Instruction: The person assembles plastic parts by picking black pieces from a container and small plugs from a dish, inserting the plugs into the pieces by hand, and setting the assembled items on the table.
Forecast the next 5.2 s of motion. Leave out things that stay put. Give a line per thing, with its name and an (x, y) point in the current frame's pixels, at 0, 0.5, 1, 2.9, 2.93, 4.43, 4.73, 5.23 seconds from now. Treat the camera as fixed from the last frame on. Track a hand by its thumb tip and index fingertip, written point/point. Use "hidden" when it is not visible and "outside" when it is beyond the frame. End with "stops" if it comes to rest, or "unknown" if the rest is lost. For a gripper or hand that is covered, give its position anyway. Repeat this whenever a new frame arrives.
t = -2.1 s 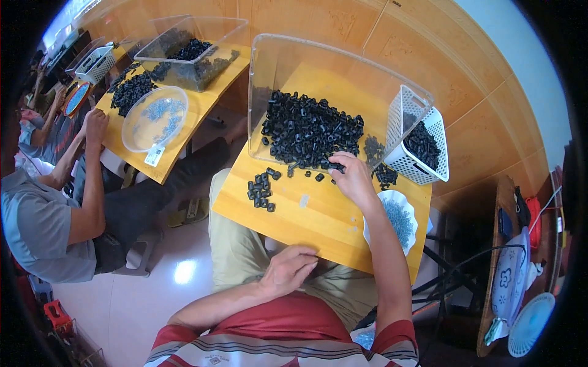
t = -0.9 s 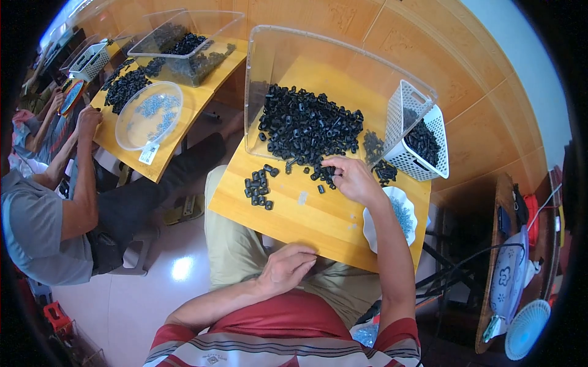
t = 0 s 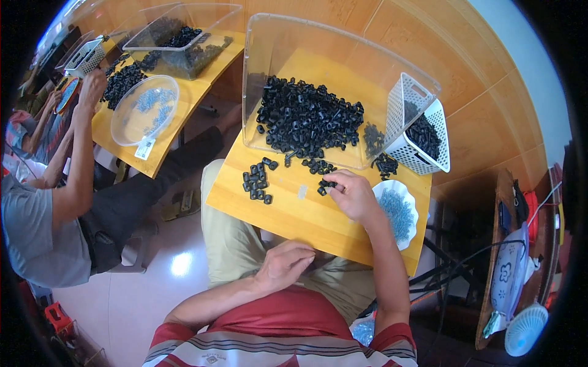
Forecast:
right hand: (332, 190)/(328, 179) (325, 200)/(323, 189) (321, 197)/(322, 185) (288, 179)/(288, 169) (287, 179)/(287, 169) (328, 175)/(320, 172) (318, 179)/(318, 174) (317, 179)/(318, 177)

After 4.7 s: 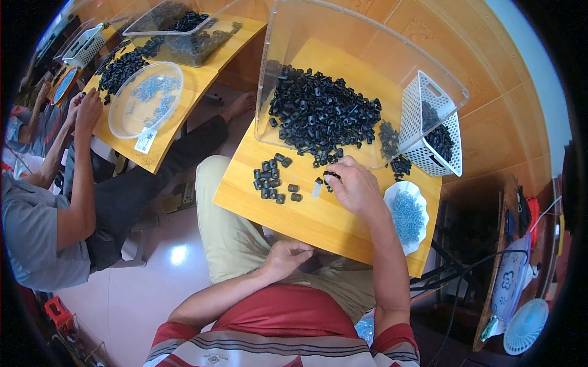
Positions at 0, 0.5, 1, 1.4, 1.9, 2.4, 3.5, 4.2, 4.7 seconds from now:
black plastic cap: (331, 174) (330, 176) (330, 174) (332, 176) (293, 179) stops
black plastic cap: hidden hidden hidden hidden hidden hidden hidden (341, 187) (301, 190)
right hand: (332, 177)/(331, 171) (331, 177)/(332, 175) (331, 176)/(332, 172) (331, 177)/(337, 174) (299, 179)/(302, 174) (364, 177)/(362, 170) (343, 191)/(340, 181) (342, 191)/(340, 183) (339, 176)/(332, 164)

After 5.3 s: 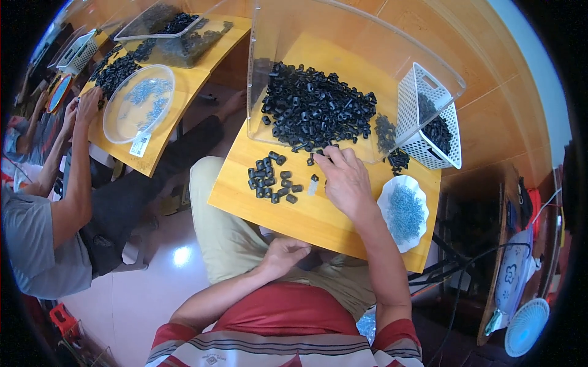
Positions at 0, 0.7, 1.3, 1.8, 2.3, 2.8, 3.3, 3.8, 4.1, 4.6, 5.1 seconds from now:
black plastic cap: (291, 198) (291, 198) (291, 198) (291, 198) (291, 198) (291, 198) (291, 198) (291, 198) (291, 198) (291, 198) (299, 216)
black plastic cap: hidden hidden (326, 165) (329, 165) (292, 167) stops
left hand: (307, 250)/(309, 247) (307, 251)/(309, 248) (307, 250)/(309, 247) (306, 249)/(309, 247) (306, 249)/(309, 246) (308, 249)/(309, 247) (305, 248)/(307, 247) (305, 249)/(308, 246) (304, 249)/(307, 247) (295, 254)/(300, 247) (290, 225)/(293, 206)
right hand: (331, 174)/(319, 157) (333, 169)/(329, 157) (332, 167)/(328, 159) (331, 169)/(333, 159) (305, 167)/(305, 159) (364, 172)/(362, 165) (364, 175)/(358, 164) (353, 180)/(351, 168) (352, 179)/(350, 170) (358, 223)/(358, 211) (363, 253)/(365, 244)

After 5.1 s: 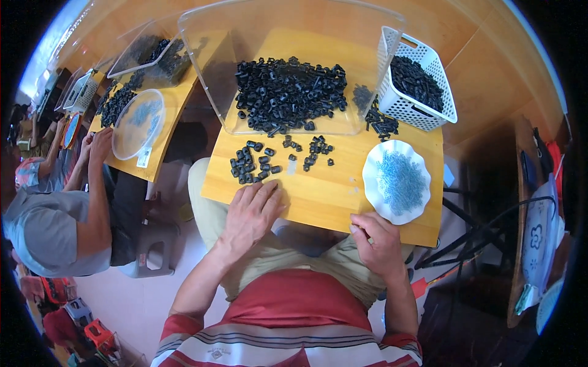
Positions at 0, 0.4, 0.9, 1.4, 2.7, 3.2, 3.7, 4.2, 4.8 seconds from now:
black plastic cap: (280, 197) (287, 210) (296, 225) hidden (316, 241) (315, 238) (313, 235) (314, 239) (324, 241)
small translucent blue plug: hidden hidden hidden hidden (385, 212) (391, 206) (392, 205) (393, 203) (336, 233)
left hand: (278, 208)/(277, 189) (284, 228)/(289, 214) (279, 238)/(291, 226) (298, 241)/(304, 235) (315, 246)/(313, 240) (318, 247)/(314, 237) (311, 239)/(309, 230) (313, 245)/(311, 235) (320, 247)/(321, 236)
right hand: (355, 229)/(355, 218) (377, 226)/(378, 218) (375, 218)/(385, 200) (380, 220)/(383, 210) (386, 215)/(388, 212) (393, 209)/(394, 205) (391, 210)/(392, 208) (394, 205)/(395, 202) (341, 233)/(338, 231)

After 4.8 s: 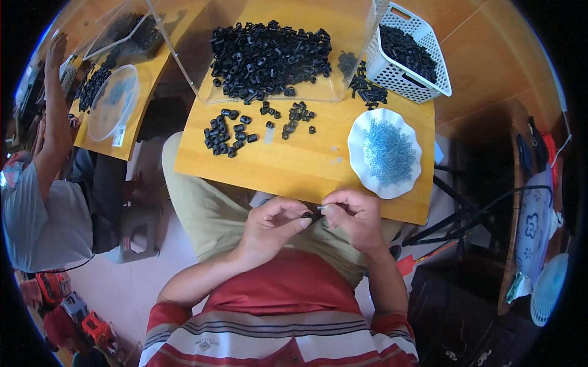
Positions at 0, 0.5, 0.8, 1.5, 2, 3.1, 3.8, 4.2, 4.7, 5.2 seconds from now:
black plastic cap: (307, 216) (305, 215) (303, 211) (296, 205) (287, 208) (289, 203) (299, 213) (302, 220) (301, 229) hidden
small black plastic insert: (311, 129) (311, 129) (311, 129) (311, 129) hidden (294, 202) (304, 214) hidden hidden hidden
small translucent blue plug: (320, 207) (310, 214) hidden hidden hidden hidden hidden hidden hidden hidden
left hand: (303, 222)/(303, 210) (303, 222)/(304, 206) (302, 218)/(300, 204) (294, 212)/(291, 200) (287, 213)/(285, 204) (288, 208)/(286, 198) (297, 218)/(295, 207) (301, 227)/(297, 217) (300, 238)/(301, 227) (298, 244)/(302, 238)
right hand: (325, 207)/(322, 205) (313, 213)/(312, 211) (309, 212)/(308, 210) (314, 136)/(323, 132) (312, 139)/(319, 139) (293, 209)/(297, 198) (306, 217)/(305, 209) (312, 217)/(302, 213) (309, 226)/(300, 222) (306, 231)/(302, 229)

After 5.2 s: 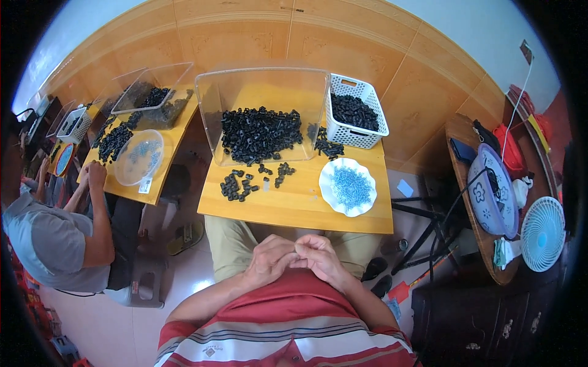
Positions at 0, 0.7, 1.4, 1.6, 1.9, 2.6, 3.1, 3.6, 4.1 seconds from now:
left hand: (294, 255)/(296, 248) (292, 253)/(293, 245) (287, 244)/(286, 238) (278, 237)/(276, 230) (265, 228)/(263, 221) (254, 197)/(258, 188) (259, 210)/(266, 201) (279, 218)/(281, 212) (286, 222)/(287, 214)
right hand: (299, 247)/(296, 246) (295, 246)/(297, 242) (367, 123)/(371, 119) (334, 158)/(336, 152) (281, 202)/(281, 195) (298, 236)/(297, 230) (338, 225)/(340, 217) (347, 223)/(349, 212) (347, 221)/(347, 216)

